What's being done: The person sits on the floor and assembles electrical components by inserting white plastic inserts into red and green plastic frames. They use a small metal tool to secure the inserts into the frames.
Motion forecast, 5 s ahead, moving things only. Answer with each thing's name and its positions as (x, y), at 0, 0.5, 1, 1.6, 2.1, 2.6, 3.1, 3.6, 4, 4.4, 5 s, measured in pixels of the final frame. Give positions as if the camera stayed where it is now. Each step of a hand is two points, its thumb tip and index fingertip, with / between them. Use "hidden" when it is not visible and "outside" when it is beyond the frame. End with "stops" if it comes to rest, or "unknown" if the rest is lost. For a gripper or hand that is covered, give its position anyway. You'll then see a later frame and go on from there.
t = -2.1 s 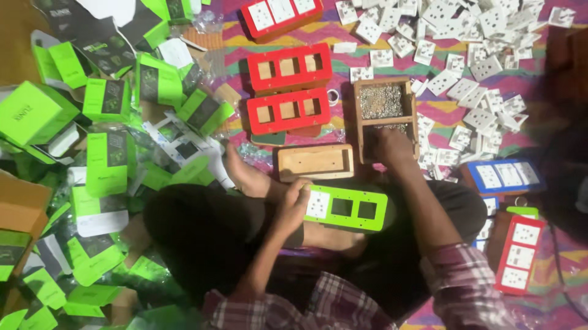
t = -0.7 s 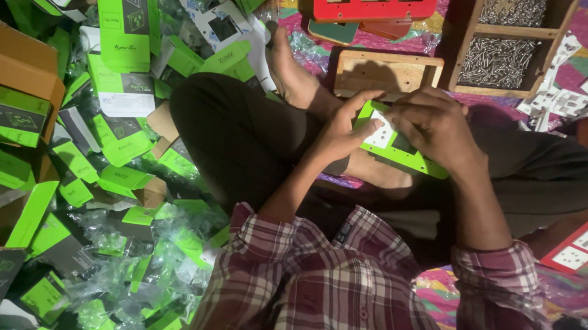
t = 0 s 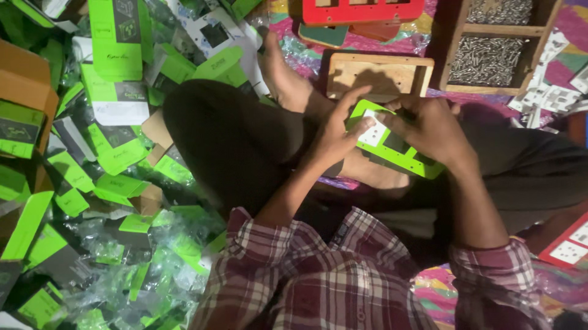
green plastic faceplate frame: (396, 141) (392, 145) (370, 144) (357, 148) (361, 154) (361, 155) (362, 157) (362, 158) (371, 154) (408, 134) (357, 69)
white square socket insert: (372, 129) (371, 117) (358, 117) (361, 118) (364, 121) (364, 123) (368, 125) (367, 127) (361, 123) (380, 124) (361, 103)
left hand: (373, 121)/(369, 88) (373, 115)/(365, 102) (349, 111)/(359, 97) (342, 107)/(362, 103) (350, 112)/(363, 97) (351, 112)/(365, 97) (355, 117)/(373, 99) (357, 120)/(373, 101) (355, 114)/(361, 96) (378, 125)/(371, 84) (361, 103)/(354, 82)
right hand: (383, 119)/(387, 109) (450, 75)/(442, 71) (483, 1)/outside (407, 87)/(406, 81) (371, 114)/(369, 105) (374, 114)/(373, 106) (375, 108)/(370, 108) (373, 116)/(367, 110) (366, 109)/(363, 106) (377, 99)/(372, 105) (457, 58)/(455, 57)

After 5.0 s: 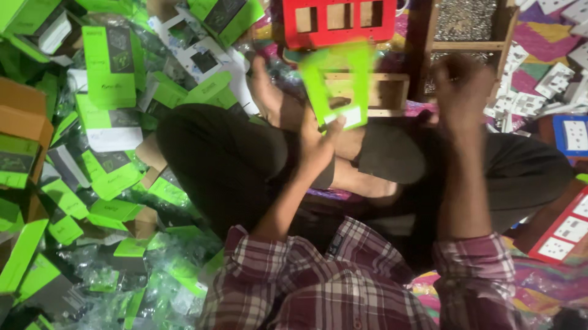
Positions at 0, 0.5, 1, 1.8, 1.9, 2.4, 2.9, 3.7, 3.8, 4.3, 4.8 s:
green plastic faceplate frame: (338, 87) (332, 86) (332, 88) (333, 84) (336, 85) (324, 87) (351, 95) (349, 78) (349, 78) (351, 83) (352, 84)
white square socket insert: (345, 117) (344, 124) (343, 125) (344, 119) (346, 120) (336, 115) (353, 128) stops
left hand: (344, 118)/(337, 99) (344, 120)/(332, 100) (344, 120)/(333, 100) (345, 115)/(332, 102) (346, 116)/(333, 104) (353, 123)/(325, 92) (347, 130)/(339, 101) (343, 130)/(346, 99) (341, 131)/(345, 98) (345, 131)/(345, 93) (345, 134)/(349, 90)
right hand: (429, 73)/(426, 72) (457, 80)/(451, 68) (447, 72)/(446, 64) (363, 119)/(362, 113) (363, 120)/(362, 114) (363, 127)/(356, 116) (439, 38)/(456, 21) (362, 134)/(358, 121) (357, 135)/(353, 120) (357, 132)/(357, 118) (360, 134)/(359, 120)

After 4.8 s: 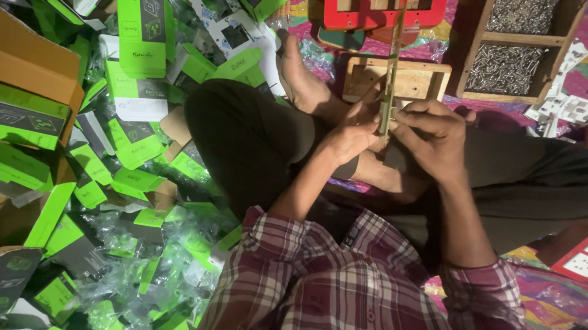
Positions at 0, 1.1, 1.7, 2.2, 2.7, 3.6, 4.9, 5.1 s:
green plastic faceplate frame: (392, 72) (397, 78) (396, 80) (395, 81) (394, 89) (395, 98) (412, 82) (413, 88)
left hand: (379, 124)/(387, 78) (382, 125)/(385, 82) (383, 128)/(385, 85) (384, 129)/(385, 87) (381, 125)/(384, 88) (396, 127)/(391, 90) (403, 125)/(385, 64) (405, 127)/(389, 66)
right hand: (395, 125)/(397, 111) (397, 128)/(399, 120) (402, 120)/(400, 105) (399, 118)/(399, 101) (403, 109)/(396, 100) (405, 113)/(404, 124) outside (566, 231)/outside

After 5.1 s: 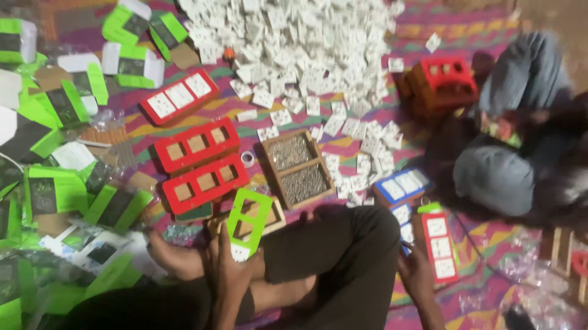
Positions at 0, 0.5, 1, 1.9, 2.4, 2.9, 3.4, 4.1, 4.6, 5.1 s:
green plastic faceplate frame: (247, 225) (255, 223) (258, 224) (263, 221) (276, 236) (271, 247) (273, 247) (274, 242) (274, 253) (272, 250)
white square socket insert: (240, 252) (245, 252) (248, 252) (254, 247) (256, 260) (252, 269) (254, 267) (255, 266) (253, 271) (251, 266)
left hand: (259, 250)/(223, 222) (263, 249)/(231, 221) (265, 249)/(237, 221) (266, 246)/(245, 216) (273, 271)/(257, 229) (265, 277)/(252, 238) (271, 277)/(254, 236) (270, 272)/(253, 241) (267, 277)/(249, 234) (268, 272)/(256, 245)
right hand: (396, 255)/(403, 243) (349, 277)/(355, 265) (354, 229)/(366, 218) (352, 176)/(350, 165) (335, 192)/(334, 194) (281, 272)/(279, 258) (296, 232)/(290, 229) (268, 267)/(269, 249) (277, 251)/(261, 244) (285, 235)/(286, 233)

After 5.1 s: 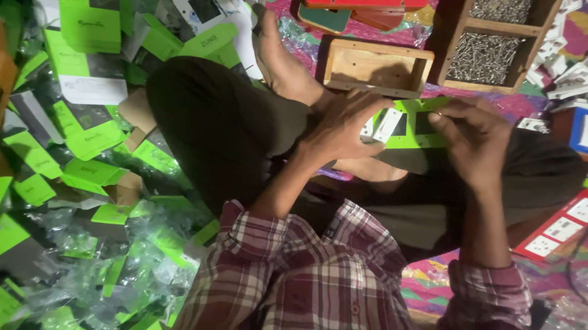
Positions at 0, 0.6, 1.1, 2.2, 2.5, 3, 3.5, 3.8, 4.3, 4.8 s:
green plastic faceplate frame: (406, 124) (408, 121) (409, 122) (413, 105) (411, 103) (407, 99) (407, 103) (408, 104) (412, 106) (421, 99)
white square socket insert: (367, 126) (368, 127) (367, 127) (370, 114) (370, 113) (370, 113) (373, 116) (374, 117) (376, 111) (381, 108)
white narrow switch insert: (388, 125) (387, 126) (387, 127) (392, 110) (391, 109) (389, 109) (392, 111) (393, 111) (395, 105) (401, 101)
left hand: (381, 144)/(391, 106) (379, 141)/(383, 108) (378, 142)/(387, 108) (383, 125)/(384, 95) (383, 125)/(380, 98) (381, 124)/(379, 99) (383, 125)/(383, 101) (383, 124)/(384, 101) (390, 142)/(396, 91) (395, 132)/(402, 81)
right hand: (440, 117)/(442, 115) (409, 119)/(411, 114) (414, 121)/(419, 120) (433, 99)/(443, 101) (400, 116)/(408, 111) (387, 111)/(397, 102) (385, 109)/(413, 83) (388, 110)/(417, 92) (436, 79)/(443, 67) outside

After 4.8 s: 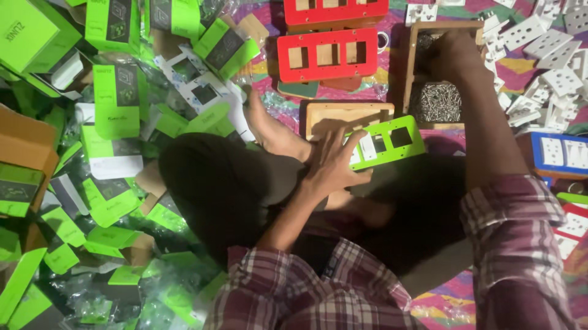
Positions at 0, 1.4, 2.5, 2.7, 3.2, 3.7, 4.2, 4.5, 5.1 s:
green plastic faceplate frame: (383, 144) (349, 111) (357, 113) (357, 114) (346, 110) (336, 110) (336, 108) (338, 109) (330, 109)
white square socket insert: (353, 154) (342, 146) (344, 148) (345, 147) (341, 145) (335, 146) stops
white narrow switch insert: (367, 147) (345, 124) (350, 127) (350, 127) (343, 122) (335, 122) (335, 121) (337, 123) (331, 121)
left hand: (368, 172)/(365, 131) (332, 142)/(348, 134) (339, 146)/(347, 136) (340, 145)/(349, 135) (331, 138)/(343, 132) (321, 137)/(344, 127) (320, 136)/(348, 127) (320, 138)/(351, 127) (315, 136)/(338, 124)
right hand: (419, 61)/(426, 53) (362, 128)/(363, 122) (361, 132)/(364, 125) (362, 133)/(364, 125) (358, 143)/(359, 124) (364, 146)/(354, 130) (383, 140)/(360, 140) (395, 140)/(361, 137) (363, 151)/(341, 114)

